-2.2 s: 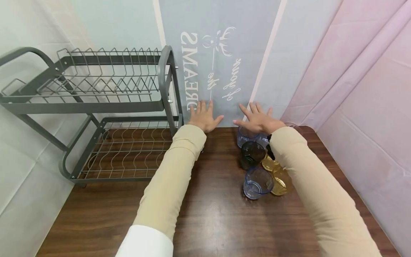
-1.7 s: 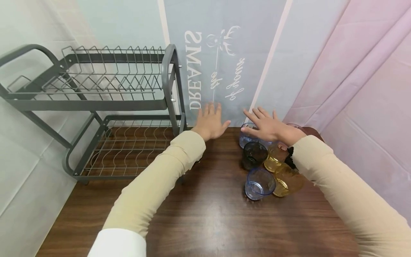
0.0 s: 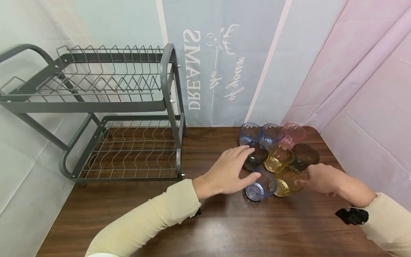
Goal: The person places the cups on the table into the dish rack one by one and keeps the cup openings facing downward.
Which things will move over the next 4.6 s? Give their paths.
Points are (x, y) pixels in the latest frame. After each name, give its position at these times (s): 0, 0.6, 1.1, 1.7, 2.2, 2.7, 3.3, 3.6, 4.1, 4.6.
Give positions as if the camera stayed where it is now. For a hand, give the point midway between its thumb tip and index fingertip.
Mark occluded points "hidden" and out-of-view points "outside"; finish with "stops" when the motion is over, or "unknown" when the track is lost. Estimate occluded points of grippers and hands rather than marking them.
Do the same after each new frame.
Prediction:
yellow glass cup: (288, 182) (288, 182) (288, 183) (297, 175) (290, 169) (279, 160) (265, 153) (262, 154) (258, 156) (255, 157)
left hand: (261, 162) (271, 173) (272, 174) (278, 168) (273, 161) (262, 150) (266, 147) (269, 146) (267, 147) (265, 149)
right hand: (308, 187) (300, 182) (301, 183) (309, 174) (303, 164) (293, 151) (285, 153) (281, 155) (285, 163) (285, 162)

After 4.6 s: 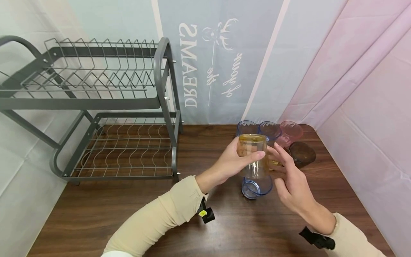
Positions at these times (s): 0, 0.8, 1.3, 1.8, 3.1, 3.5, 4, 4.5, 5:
yellow glass cup: (253, 156) (244, 158) (222, 160) (198, 165) (141, 152) (142, 142) (149, 132) (156, 124) (159, 120)
left hand: (263, 147) (254, 151) (233, 155) (209, 159) (145, 147) (147, 136) (153, 125) (161, 118) (167, 114)
right hand: (283, 160) (278, 156) (272, 164) (266, 175) (266, 179) stops

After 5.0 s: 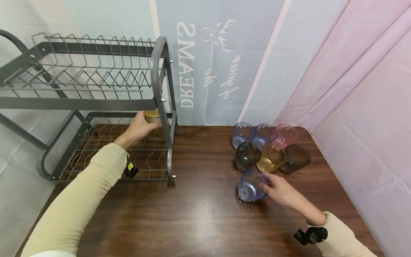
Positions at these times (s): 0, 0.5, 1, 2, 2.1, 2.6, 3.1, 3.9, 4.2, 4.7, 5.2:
yellow glass cup: (154, 121) (159, 118) stops
blue glass cup: (253, 186) (253, 186) (253, 186) (253, 186) (253, 186) (253, 186) (253, 186) (253, 185) (254, 183) (253, 179) (250, 173)
left hand: (163, 115) (166, 113) (169, 115) (168, 114) (167, 112) (161, 112) (150, 113) (146, 131) (147, 144) (174, 163) (200, 167)
right hand: (263, 181) (263, 182) (262, 182) (261, 182) (261, 182) (261, 183) (262, 182) (262, 181) (262, 179) (259, 173) (258, 166)

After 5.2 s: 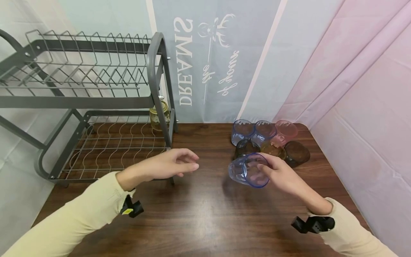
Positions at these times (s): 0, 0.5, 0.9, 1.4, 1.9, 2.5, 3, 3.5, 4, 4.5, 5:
blue glass cup: (249, 171) (245, 166) (235, 164) (229, 164) (227, 163) (225, 166) (223, 169) (220, 170) (213, 170) (196, 174) (165, 168)
left hand: (200, 165) (213, 161) (218, 156) (225, 155) (225, 153) (229, 157) (229, 161) (227, 163) (222, 166) (205, 169) (170, 162)
right hand: (257, 163) (254, 155) (248, 156) (244, 159) (241, 165) (244, 173) (248, 174) (249, 172) (258, 161) (282, 148) (308, 137)

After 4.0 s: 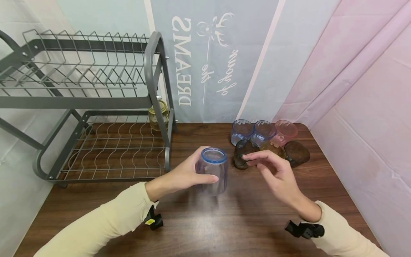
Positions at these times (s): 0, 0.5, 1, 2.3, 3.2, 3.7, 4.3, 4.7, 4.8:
blue glass cup: (212, 171) (195, 175) (163, 168) (124, 128) (127, 121) (126, 120) stops
left hand: (221, 166) (204, 169) (169, 162) (126, 118) (131, 113) (129, 112) stops
right hand: (257, 161) (282, 148) (307, 137) (309, 146) (303, 150) (303, 152) stops

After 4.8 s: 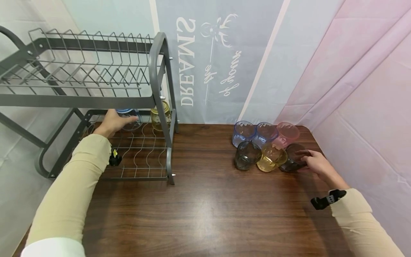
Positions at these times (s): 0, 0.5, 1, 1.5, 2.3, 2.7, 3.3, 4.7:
dark gray glass cup: (294, 157) (295, 157) (302, 154) (315, 147) (309, 141) (298, 140) (275, 146) (228, 169)
left hand: (131, 110) (125, 106) (109, 111) (108, 133) (140, 158) (175, 162) (208, 156) (229, 149)
right hand: (305, 156) (305, 156) (313, 153) (325, 144) (318, 133) (308, 131) (288, 131) (237, 169)

